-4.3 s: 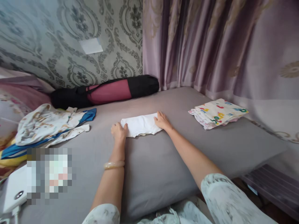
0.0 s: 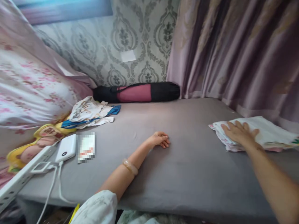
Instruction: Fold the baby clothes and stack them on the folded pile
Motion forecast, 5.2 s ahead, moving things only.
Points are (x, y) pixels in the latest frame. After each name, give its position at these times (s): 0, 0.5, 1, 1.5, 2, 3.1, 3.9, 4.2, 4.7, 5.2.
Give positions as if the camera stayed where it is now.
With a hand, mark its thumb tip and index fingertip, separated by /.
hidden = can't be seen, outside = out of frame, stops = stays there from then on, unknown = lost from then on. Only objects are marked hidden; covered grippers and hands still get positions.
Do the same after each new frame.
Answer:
lion-print long-sleeve baby shirt: (86, 110) (86, 110) (86, 110) (89, 108) (93, 107) (132, 122) (157, 120) (159, 128) (156, 128) (162, 121)
left hand: (169, 138)/(168, 138) (154, 136)/(156, 138) (106, 118)/(106, 118) (80, 118)/(78, 118) (81, 103)/(80, 101) (147, 120)/(154, 112) (149, 118)/(150, 109) (156, 123)/(156, 121) (157, 120)/(159, 120) (159, 130)/(156, 133)

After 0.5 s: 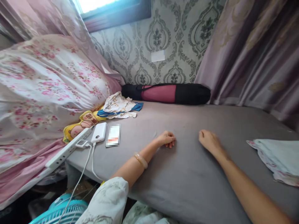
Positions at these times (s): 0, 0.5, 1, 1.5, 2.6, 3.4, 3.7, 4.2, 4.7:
lion-print long-sleeve baby shirt: (118, 103) (118, 103) (119, 102) (122, 102) (158, 121) (187, 124) (185, 132) (183, 132) (190, 125)
left hand: (175, 139)/(177, 142) (131, 113)/(131, 113) (110, 110)/(109, 110) (113, 97)/(113, 95) (174, 121)/(182, 115) (176, 120)/(178, 111) (181, 126)/(180, 124) (183, 124)/(184, 124) (185, 134)/(181, 137)
right hand: (196, 131)/(195, 132) (181, 133)/(181, 135) (181, 133)/(181, 135) (181, 133)/(181, 135) (177, 129)/(176, 121) (203, 118)/(203, 119) (198, 134)/(202, 138) (185, 127)/(181, 124) (200, 119)/(202, 120)

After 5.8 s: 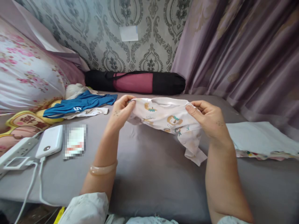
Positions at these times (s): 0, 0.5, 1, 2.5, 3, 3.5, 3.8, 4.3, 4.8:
lion-print long-sleeve baby shirt: (163, 116) (161, 128) (163, 131) (168, 76) (165, 84) (165, 102) (164, 100) (168, 114) (153, 148)
left hand: (137, 104)/(138, 102) (146, 111)/(145, 113) (144, 110)/(146, 110) (128, 57)/(124, 61) (138, 63)/(134, 66) unknown
right hand: (186, 107)/(186, 107) (178, 116)/(178, 117) (180, 122)/(179, 121) (205, 63)/(203, 69) (205, 64)/(201, 69) (201, 73)/(198, 75) (199, 75)/(197, 78) (217, 87)/(216, 90) (181, 114)/(182, 117)

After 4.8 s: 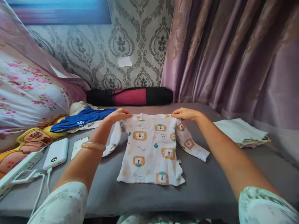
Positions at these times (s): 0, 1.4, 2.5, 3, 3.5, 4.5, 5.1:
lion-print long-sleeve baby shirt: (150, 148) (151, 138) (151, 139) (152, 137) (149, 135) stops
left hand: (134, 116)/(132, 118) (136, 116)/(135, 117) (147, 118)/(145, 116) (160, 120)/(162, 119) (165, 121)/(167, 120) (167, 122)/(168, 120) (167, 122)/(168, 119)
right hand: (170, 117)/(171, 120) (163, 116)/(164, 117) (158, 114)/(157, 114) (187, 132)/(190, 131) (188, 131)/(190, 130) (200, 120)/(197, 114) (171, 124)/(171, 120)

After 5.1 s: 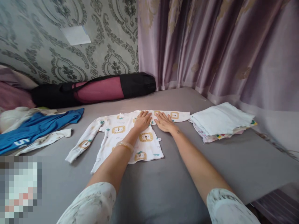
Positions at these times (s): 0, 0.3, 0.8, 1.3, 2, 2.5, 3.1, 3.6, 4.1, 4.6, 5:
lion-print long-sleeve baby shirt: (129, 137) (129, 137) (128, 136) (128, 138) (128, 139) (126, 141) (132, 137) (132, 134) (133, 135) (136, 135) (137, 136)
left hand: (151, 118)/(151, 113) (150, 118)/(151, 114) (166, 153)/(160, 148) (160, 155)/(160, 157) (167, 157)/(165, 160) (129, 147)/(131, 147) (69, 147)/(73, 147) (88, 141)/(85, 143) (75, 137)/(69, 138) (64, 124)/(65, 121) (68, 123)/(69, 120)
right hand: (154, 119)/(155, 114) (169, 115)/(170, 112) (154, 124)/(153, 124) (158, 120)/(154, 121) (142, 129)/(140, 122) (135, 119)/(138, 115) (129, 115)/(132, 111) (109, 123)/(107, 120) (104, 125)/(108, 118) stops

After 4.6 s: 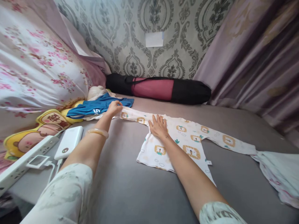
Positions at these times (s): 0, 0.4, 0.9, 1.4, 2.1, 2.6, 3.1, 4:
left hand: (122, 108)/(122, 106) (123, 108)/(124, 106) (120, 113)/(116, 115) (120, 116)/(118, 115) (136, 114)/(136, 111) (146, 121)/(143, 125) (149, 128)/(148, 128) (165, 148)/(164, 138)
right hand: (149, 121)/(153, 116) (149, 122)/(153, 116) (147, 125)/(148, 123) (149, 122)/(147, 123) (157, 120)/(159, 115) (160, 119)/(161, 115) (184, 147)/(183, 139) (185, 152)/(184, 141)

